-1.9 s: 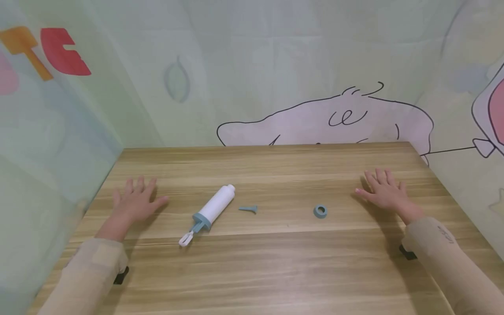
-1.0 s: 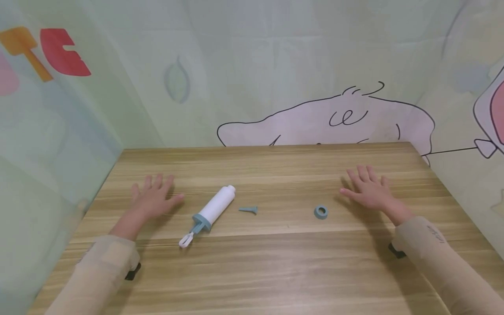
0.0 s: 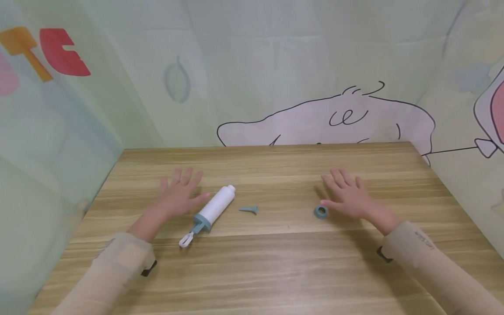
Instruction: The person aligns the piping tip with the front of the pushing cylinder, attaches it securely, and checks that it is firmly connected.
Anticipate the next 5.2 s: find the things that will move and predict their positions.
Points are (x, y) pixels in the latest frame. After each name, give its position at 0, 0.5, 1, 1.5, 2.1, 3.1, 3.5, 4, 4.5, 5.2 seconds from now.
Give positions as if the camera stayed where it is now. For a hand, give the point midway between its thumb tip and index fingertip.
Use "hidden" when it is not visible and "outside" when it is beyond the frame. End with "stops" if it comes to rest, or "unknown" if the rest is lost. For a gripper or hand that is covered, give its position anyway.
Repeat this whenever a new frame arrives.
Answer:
slender blue piping tip: (249, 209) (249, 209) (249, 209) (249, 209) (249, 209) (254, 209) (253, 212) (255, 211) (258, 207) (264, 204)
blue screw ring: (320, 212) (320, 212) (320, 212) (320, 212) (320, 212) (319, 211) (316, 208) (311, 203) (302, 203) (290, 206)
left hand: (197, 182) (218, 189) (231, 195) (239, 200) (247, 207) (246, 208) (245, 205) (245, 203) (245, 203) (249, 200)

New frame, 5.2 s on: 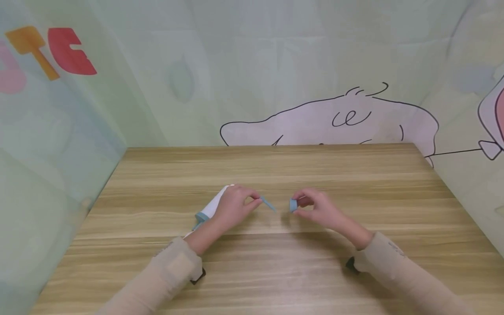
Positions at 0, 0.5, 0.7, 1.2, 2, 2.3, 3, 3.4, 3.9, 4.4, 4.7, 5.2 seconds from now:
slender blue piping tip: (267, 203) (273, 203) (274, 202) (280, 202) (286, 205) (287, 205) (287, 205) (288, 205) (290, 206) (294, 205) stops
blue screw ring: (293, 206) (286, 207) (285, 207) (282, 204) (280, 202) (280, 203) (278, 205) (278, 206) (280, 208) (283, 207) stops
left hand: (252, 200) (258, 201) (260, 200) (264, 201) (268, 202) (269, 204) (269, 207) (266, 208) (265, 209) (249, 205) (238, 201) (223, 194)
right hand: (283, 206) (277, 208) (275, 208) (273, 205) (271, 204) (271, 204) (269, 205) (269, 207) (270, 208) (273, 208) stops

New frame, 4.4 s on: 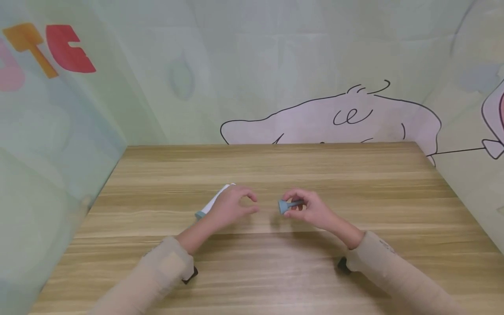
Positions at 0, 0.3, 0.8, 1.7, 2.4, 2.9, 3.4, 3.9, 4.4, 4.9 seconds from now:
white piping cylinder with plunger: (210, 205) (210, 205) (210, 205) (215, 210) (216, 211) (227, 206) (238, 205) (244, 207) (248, 209) (250, 210)
blue screw ring: (283, 207) (285, 206) (286, 205) (289, 202) (290, 202) (291, 199) (287, 199) (284, 200) (280, 203) (278, 203)
left hand: (249, 204) (238, 200) (223, 193) (217, 192) (220, 195) (230, 198) (239, 203) (245, 206) (249, 208) (253, 208)

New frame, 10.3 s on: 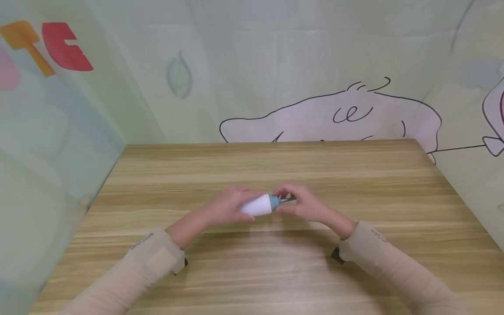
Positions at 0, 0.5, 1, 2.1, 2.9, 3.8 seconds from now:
white piping cylinder with plunger: (247, 207) (247, 207) (248, 209) (250, 208) (252, 211) (257, 196)
blue screw ring: (274, 202) (274, 200) (275, 204) (277, 202) (278, 207) (280, 194)
left hand: (251, 207) (251, 206) (252, 208) (253, 206) (255, 211) (257, 196)

